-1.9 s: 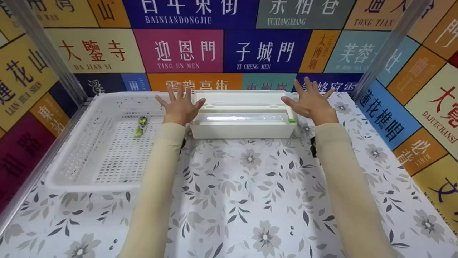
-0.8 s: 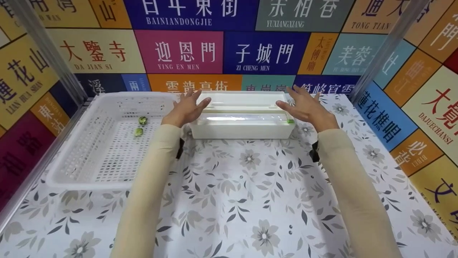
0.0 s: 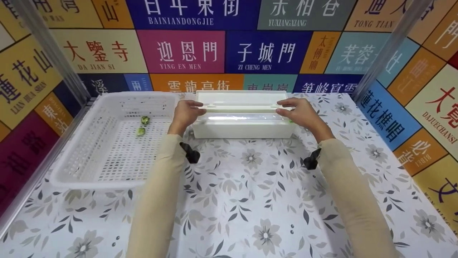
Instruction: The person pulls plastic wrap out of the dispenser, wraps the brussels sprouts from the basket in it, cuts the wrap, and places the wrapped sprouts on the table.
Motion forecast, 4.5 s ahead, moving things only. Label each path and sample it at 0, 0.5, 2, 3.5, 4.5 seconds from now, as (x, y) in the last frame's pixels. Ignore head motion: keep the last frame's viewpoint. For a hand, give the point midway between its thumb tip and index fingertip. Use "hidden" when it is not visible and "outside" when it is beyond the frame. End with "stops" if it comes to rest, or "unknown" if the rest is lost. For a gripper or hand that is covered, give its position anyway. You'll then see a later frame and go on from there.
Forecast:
clear plastic wrap sheet: (243, 118) (243, 118) (242, 115) (244, 110) (243, 104)
left hand: (209, 105) (212, 110) (207, 105) (207, 89) (205, 86)
right hand: (281, 104) (284, 111) (286, 105) (287, 96) (290, 90)

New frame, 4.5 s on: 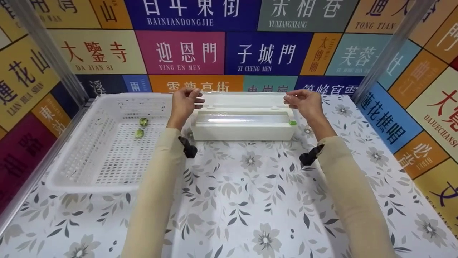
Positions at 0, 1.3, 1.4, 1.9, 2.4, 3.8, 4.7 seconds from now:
clear plastic wrap sheet: (243, 106) (244, 97) (244, 97) (245, 88) (246, 83) (250, 112) (249, 141)
left hand: (204, 88) (201, 73) (201, 71) (198, 55) (197, 49) (201, 99) (203, 150)
right hand: (290, 92) (298, 77) (299, 75) (306, 59) (310, 50) (320, 98) (312, 141)

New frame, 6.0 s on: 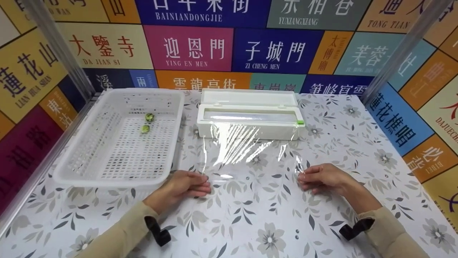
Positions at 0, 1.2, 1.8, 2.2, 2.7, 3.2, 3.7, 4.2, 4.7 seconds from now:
left hand: (212, 177) (213, 176) (209, 182) (215, 167) (194, 120) (178, 89) (154, 74) (136, 80) (137, 93)

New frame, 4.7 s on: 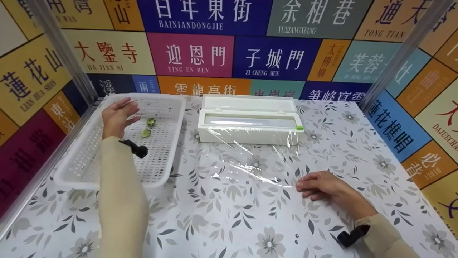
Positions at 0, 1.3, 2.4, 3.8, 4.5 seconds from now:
brussels sprout: (146, 133) (148, 132) (144, 111) (175, 98) (207, 116)
left hand: (139, 98) (152, 128) (150, 108) (181, 95) (213, 113)

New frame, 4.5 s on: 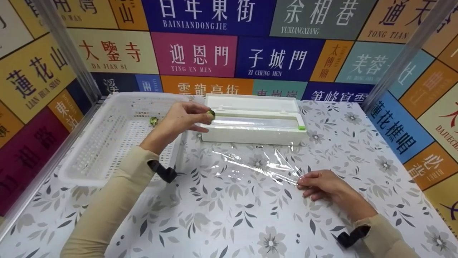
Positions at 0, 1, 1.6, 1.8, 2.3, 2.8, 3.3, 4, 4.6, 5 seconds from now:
brussels sprout: (210, 115) (250, 153) (258, 164) (258, 164) (258, 167) (257, 168) (258, 172) stops
left hand: (216, 112) (256, 150) (263, 162) (264, 162) (264, 165) (262, 165) (261, 163) (239, 159) (218, 169) (213, 169)

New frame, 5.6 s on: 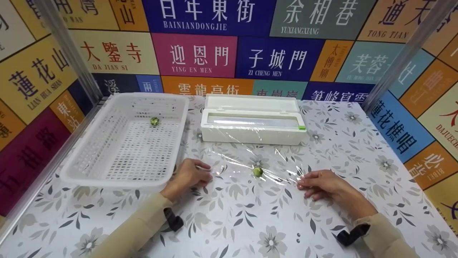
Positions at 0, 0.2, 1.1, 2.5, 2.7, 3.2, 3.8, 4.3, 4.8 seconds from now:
left hand: (215, 170) (217, 172) (217, 173) (223, 164) (223, 163) (218, 160) (217, 158) (216, 161) (224, 157)
right hand: (303, 179) (303, 178) (306, 176) (302, 169) (303, 168) (301, 164) (299, 161) (299, 162) (296, 153)

